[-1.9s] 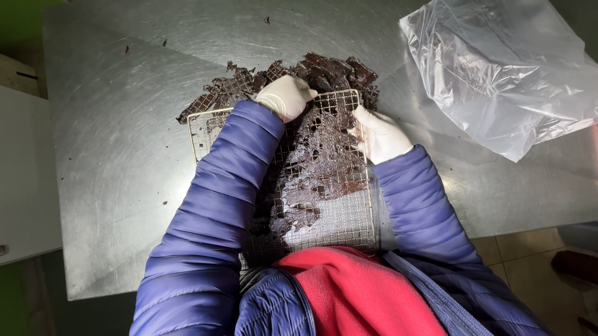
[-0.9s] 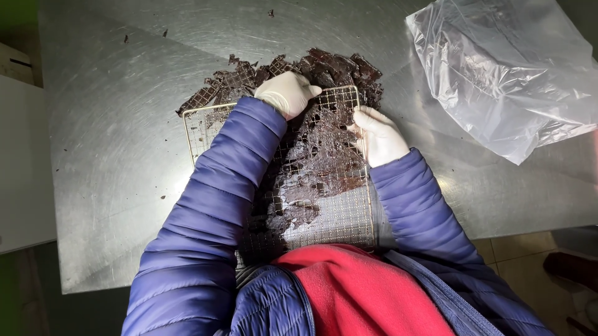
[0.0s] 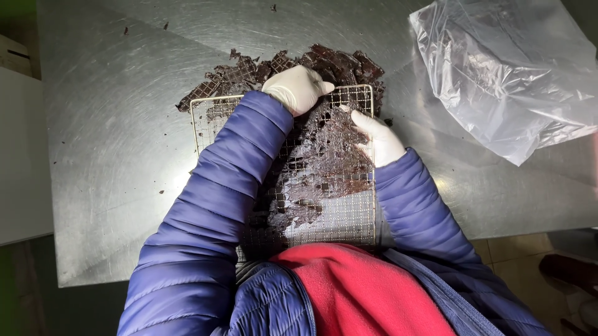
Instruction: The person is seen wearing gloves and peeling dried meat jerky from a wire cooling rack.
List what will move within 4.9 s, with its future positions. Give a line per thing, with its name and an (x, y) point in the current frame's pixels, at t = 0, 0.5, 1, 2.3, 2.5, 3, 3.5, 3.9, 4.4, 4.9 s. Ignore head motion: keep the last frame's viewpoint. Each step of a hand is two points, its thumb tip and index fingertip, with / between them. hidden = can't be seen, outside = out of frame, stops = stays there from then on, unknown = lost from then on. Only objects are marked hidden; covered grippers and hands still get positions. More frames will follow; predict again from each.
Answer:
left hand: (333, 87)/(319, 87) (333, 90)/(321, 91) (334, 90)/(321, 91) (313, 90)/(298, 85) (313, 89)/(298, 83) (321, 91)/(304, 84) (323, 89)/(307, 89) (318, 90)/(304, 91) (316, 90)/(302, 89) (317, 90)/(301, 85)
right hand: (358, 114)/(347, 112) (360, 109)/(349, 108) (365, 105)/(352, 109) (354, 122)/(348, 117) (351, 125)/(341, 126) (366, 102)/(346, 119) (364, 104)/(351, 115) (357, 112)/(345, 112) (356, 117)/(346, 119) (352, 115)/(343, 121)

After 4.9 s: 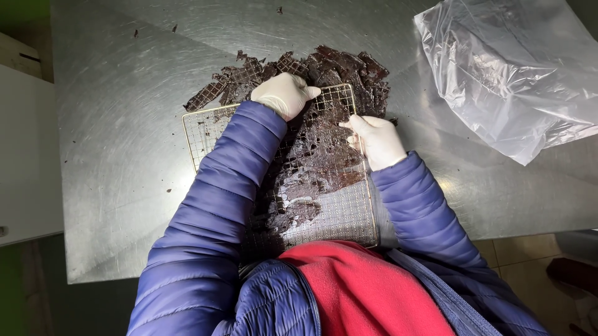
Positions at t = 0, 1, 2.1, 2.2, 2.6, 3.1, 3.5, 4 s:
left hand: (319, 92)/(303, 86) (320, 89)/(304, 91) (329, 91)/(313, 94) stops

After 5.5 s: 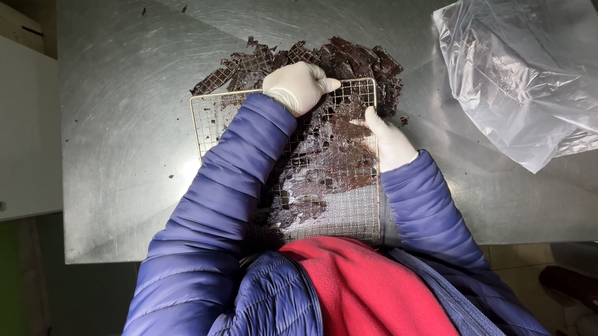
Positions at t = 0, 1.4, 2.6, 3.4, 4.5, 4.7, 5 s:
wire cooling rack with dried jerky: (292, 168) (297, 172) (294, 169) (296, 165) (301, 170) stops
left hand: (341, 85)/(324, 87) (336, 86)/(320, 87) (323, 79)/(308, 82) (319, 75)/(328, 79) (328, 86)/(328, 92) stops
right hand: (372, 109)/(357, 114) (348, 138)/(353, 118) (369, 120)/(371, 117) (372, 82)/(345, 86) (371, 91)/(349, 91) stops

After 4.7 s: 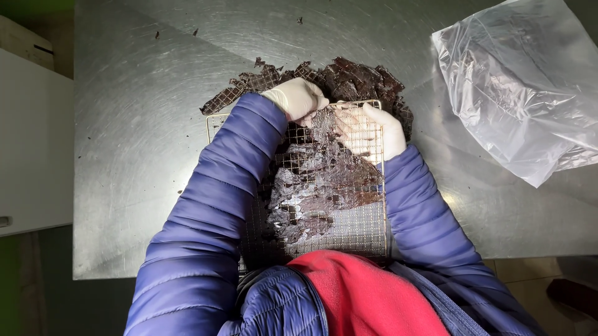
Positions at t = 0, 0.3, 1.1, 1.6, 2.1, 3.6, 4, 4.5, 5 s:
left hand: (327, 103)/(323, 106) (329, 103)/(324, 106) (331, 103)/(325, 110) (328, 98)/(323, 91) (327, 138)/(313, 103) (330, 104)/(325, 99) (314, 107)/(324, 100) (320, 110)/(320, 100) (307, 111)/(306, 87)
right hand: (367, 104)/(342, 107) (369, 105)/(346, 106) (365, 100)/(336, 111) (369, 98)/(335, 114) (377, 95)/(337, 112) stops

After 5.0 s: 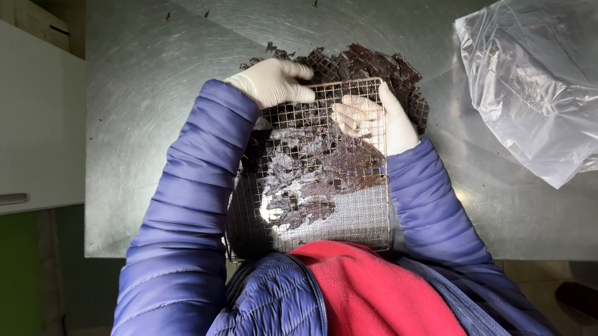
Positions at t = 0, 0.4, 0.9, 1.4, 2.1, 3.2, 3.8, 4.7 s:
wire cooling rack with dried jerky: (302, 169) (299, 170) (302, 172) (299, 170) (304, 127) (312, 164) (299, 170) (293, 176)
left hand: (314, 99)/(314, 74) (308, 119)/(311, 114) (306, 121)/(309, 116) (323, 98)/(308, 99) (243, 37)/(242, 66) (311, 135)/(266, 54) (320, 162)/(296, 66) (309, 167)/(294, 77)
right hand: (386, 85)/(346, 101) (383, 86)/(344, 103) (385, 83)/(346, 100) (415, 77)/(380, 78) (442, 90)/(383, 90) (372, 135)/(343, 131) (365, 151)/(340, 138) (358, 155)/(328, 146)

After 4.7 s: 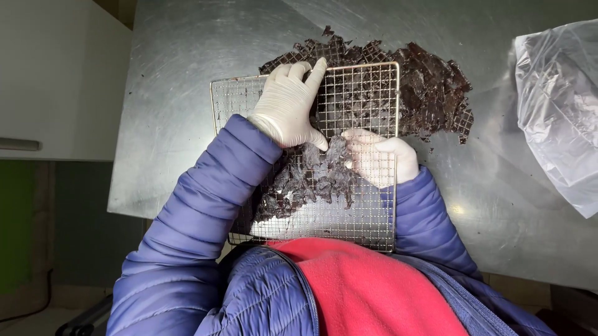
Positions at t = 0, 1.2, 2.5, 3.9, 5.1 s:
left hand: (324, 150)/(320, 53) (322, 152)/(317, 55) (318, 154)/(313, 66) (320, 153)/(315, 64) (320, 153)/(317, 63)
right hand: (377, 143)/(345, 131) (370, 142)/(348, 138) (366, 137)/(349, 146) stops

